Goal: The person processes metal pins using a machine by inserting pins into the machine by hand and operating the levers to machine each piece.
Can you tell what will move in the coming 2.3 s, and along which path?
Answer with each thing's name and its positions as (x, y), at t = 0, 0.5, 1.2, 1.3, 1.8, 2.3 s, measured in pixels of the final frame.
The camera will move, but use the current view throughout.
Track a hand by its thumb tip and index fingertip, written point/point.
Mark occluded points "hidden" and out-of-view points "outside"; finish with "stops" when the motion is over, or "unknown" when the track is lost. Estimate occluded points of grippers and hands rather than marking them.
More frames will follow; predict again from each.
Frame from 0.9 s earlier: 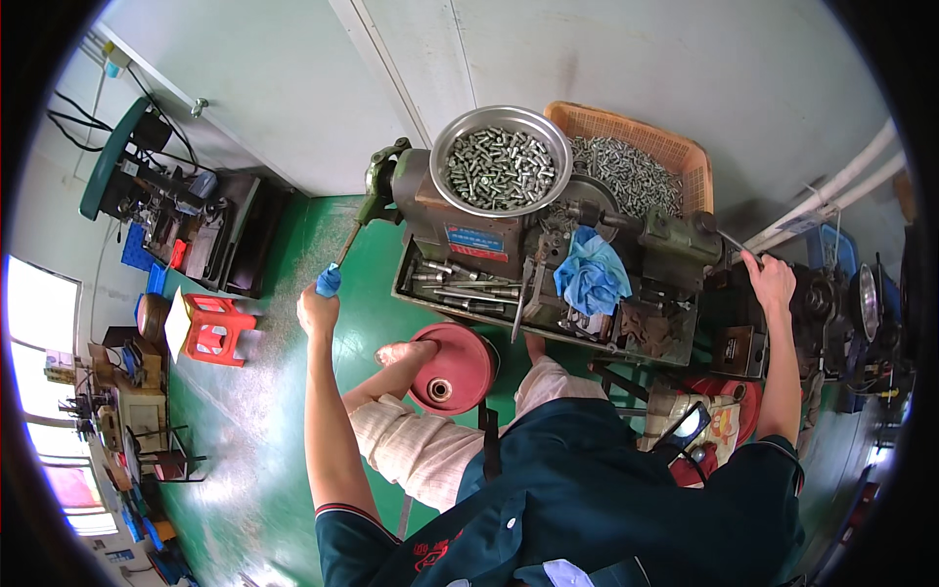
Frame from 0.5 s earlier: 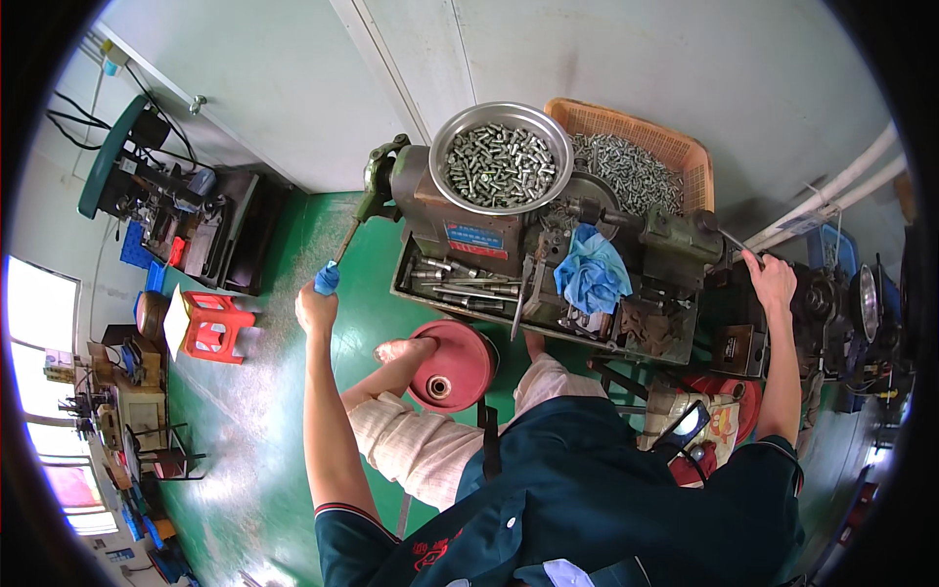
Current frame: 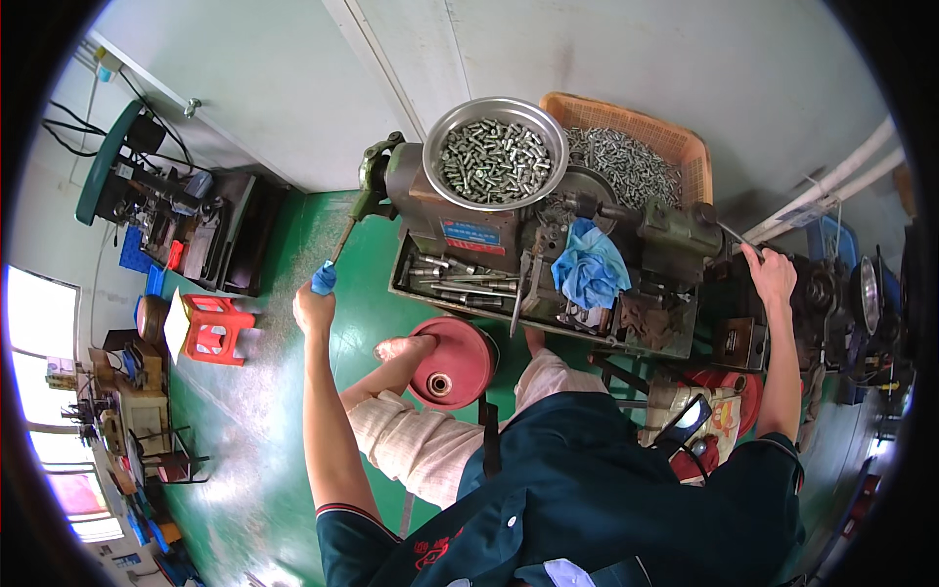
machine lever with blue-wrapped handle: (333, 257) (334, 256) (333, 256) (333, 258) (363, 262) (361, 265)
metal lever with black knob: (737, 238) (735, 239) (721, 162) stops
left hand: (324, 291)/(321, 284) (324, 290)/(322, 283) (323, 286)/(321, 285) (323, 288)/(321, 286) (361, 300)/(354, 296) (362, 300)/(353, 297)
right hand: (746, 245)/(765, 263) (744, 247)/(764, 266) (610, 177)/(613, 170) (570, 186)/(573, 181) (553, 198)/(553, 192) (519, 166)/(525, 157)

